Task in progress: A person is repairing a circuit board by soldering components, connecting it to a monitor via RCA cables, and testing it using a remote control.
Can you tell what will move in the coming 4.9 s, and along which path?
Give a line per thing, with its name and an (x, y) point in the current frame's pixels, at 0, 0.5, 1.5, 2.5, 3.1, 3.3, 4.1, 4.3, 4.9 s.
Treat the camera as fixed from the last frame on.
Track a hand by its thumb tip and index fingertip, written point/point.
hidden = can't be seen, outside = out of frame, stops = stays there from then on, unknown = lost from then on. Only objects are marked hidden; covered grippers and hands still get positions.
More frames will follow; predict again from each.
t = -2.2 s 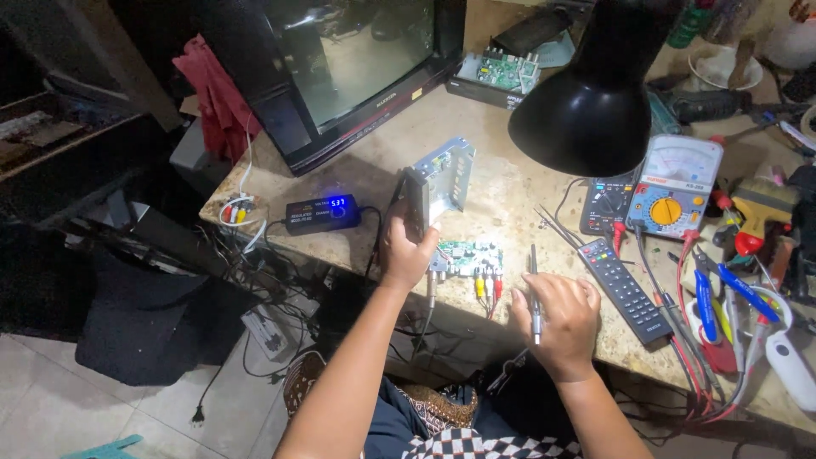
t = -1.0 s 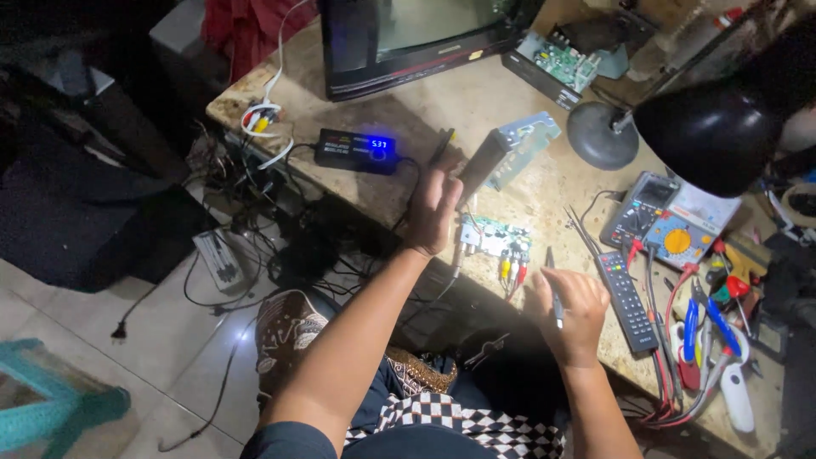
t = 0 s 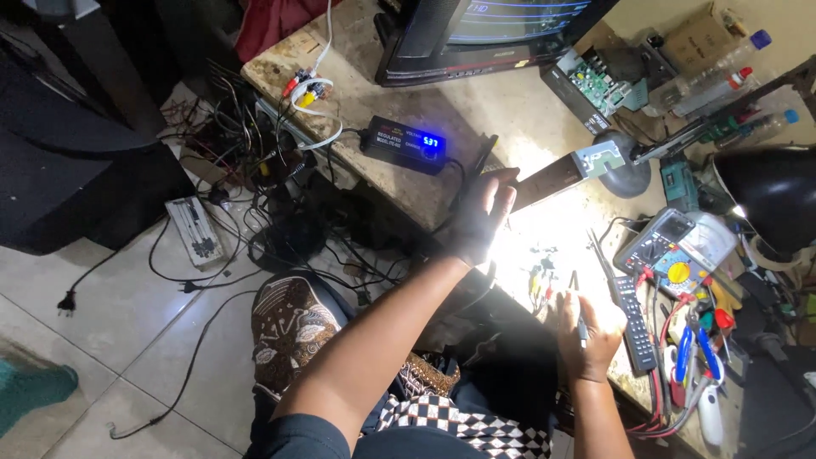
USB Wi-Fi dongle with antenna: (579, 310) (586, 313) (592, 316) (584, 341) (521, 317) (529, 321) (523, 318) (521, 314) (516, 306)
left hand: (512, 186)/(517, 175) (526, 196)/(520, 174) (527, 207)/(523, 175) (528, 245)/(498, 177) (518, 254)/(491, 185) (522, 256)/(498, 188) (528, 256)/(505, 203) (530, 260)/(503, 203) (527, 261)/(500, 190)
right hand: (574, 303)/(576, 296) (576, 301)/(576, 295) (577, 299)/(580, 303) (559, 348)/(551, 337) (520, 321)/(500, 314) (522, 326)/(508, 310) (515, 323)/(501, 325) (513, 316)/(506, 322) (508, 309)/(502, 318)

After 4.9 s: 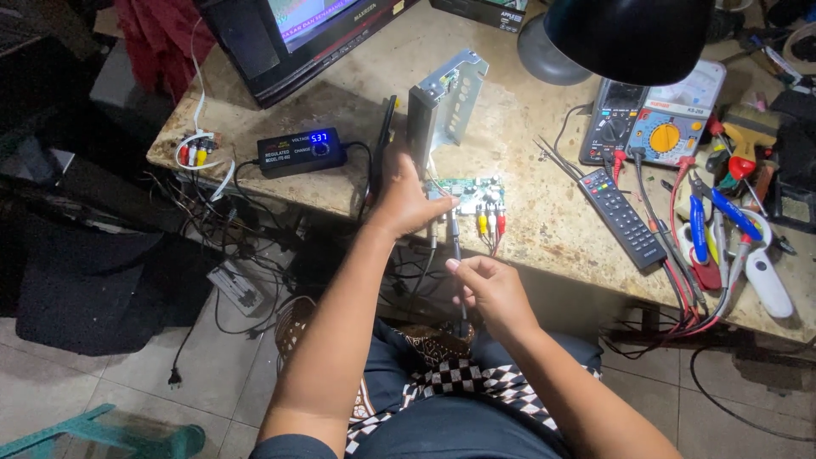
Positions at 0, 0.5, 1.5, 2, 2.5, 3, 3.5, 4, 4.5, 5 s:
black remote control: (622, 219) (622, 219) (622, 219) (622, 219) (622, 219) (622, 219) (614, 210) (551, 301) (473, 316) (467, 313)
USB Wi-Fi dongle with antenna: (456, 260) (455, 251) (455, 245) (453, 259) (454, 229) stops
left hand: (457, 210)/(407, 152) (457, 204)/(417, 165) (455, 208)/(422, 178) (456, 209)/(420, 176) (452, 205)/(416, 172) (461, 202)/(402, 162) (442, 174)/(399, 140) (351, 178)/(340, 165) (306, 200)/(318, 196) (315, 215)/(329, 202)
right hand: (450, 266)/(452, 275) (453, 263)/(455, 271) (451, 255)/(453, 260) (465, 294)/(464, 266) (455, 225)/(474, 206) (576, 240)/(593, 220) (609, 233)/(626, 204) (534, 320)/(532, 285) (478, 323)/(455, 297) (464, 318)/(450, 300)

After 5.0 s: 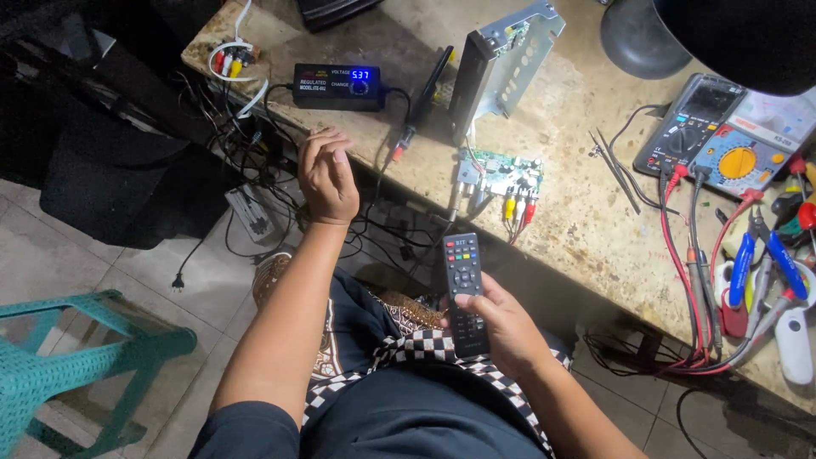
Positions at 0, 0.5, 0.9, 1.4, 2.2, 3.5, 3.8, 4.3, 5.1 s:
open metal set-top box casing: (505, 69) (505, 69) (505, 69) (505, 69) (505, 69) (501, 56) (489, 71) stops
black remote control: (465, 293) (453, 308) (449, 301) (460, 296) (430, 278) (427, 296) (433, 291) (434, 280) (432, 283)
left hand: (334, 154)/(352, 144) (340, 156)/(352, 147) (345, 155)/(355, 146) (347, 154)/(355, 146) (368, 132)/(366, 135) (496, 102)/(482, 21) (424, 76)/(404, 48) (343, 168)/(343, 141) (349, 163)/(342, 140)
right hand: (461, 298)/(451, 276) (440, 304)/(443, 299) (439, 304)/(438, 298) (450, 299)/(447, 291) (419, 264)/(419, 265) (415, 284)/(413, 281) (421, 279)/(422, 277) (423, 267)/(422, 261) (440, 258)/(414, 275)

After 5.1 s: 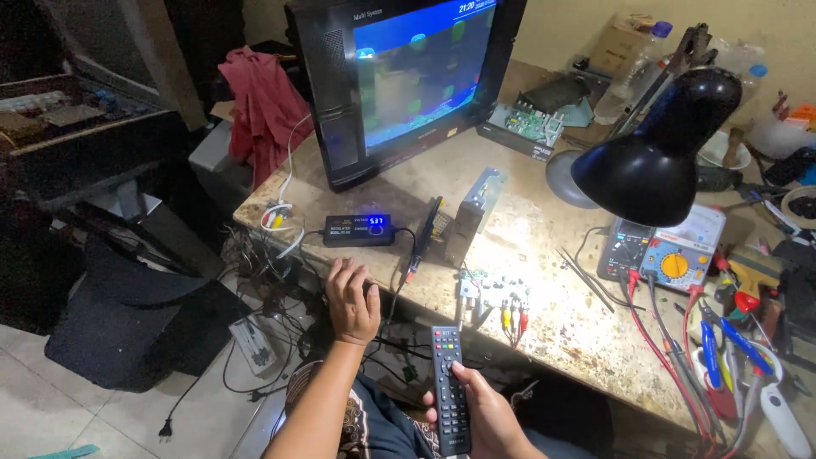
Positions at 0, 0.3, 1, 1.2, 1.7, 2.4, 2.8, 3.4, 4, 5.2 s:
right hand: (455, 365)/(433, 383) (460, 364)/(440, 382) (454, 370)/(445, 377) (451, 373)/(446, 380) (450, 375)/(445, 372) (460, 367)/(440, 382) (458, 368)/(440, 383) (457, 369)/(441, 382) (452, 373)/(444, 385) (454, 382)/(441, 390)

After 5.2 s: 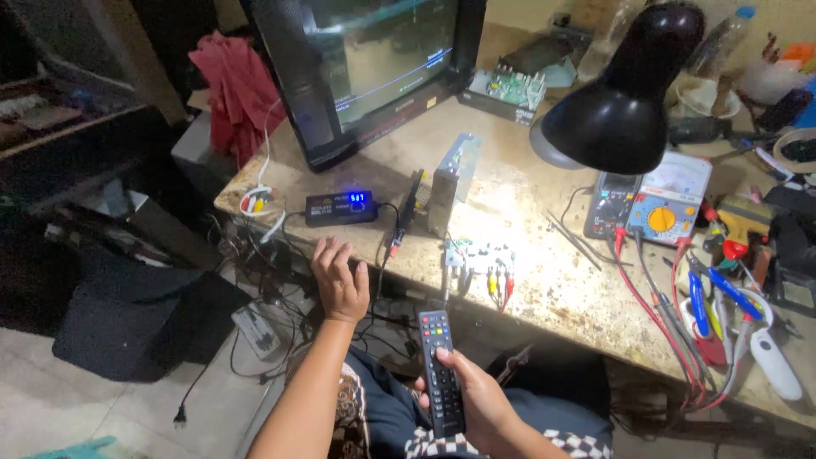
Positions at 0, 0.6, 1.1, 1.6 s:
right hand: (440, 351)/(428, 361) (447, 339)/(421, 364) (446, 339)/(423, 368) (452, 334)/(425, 352)

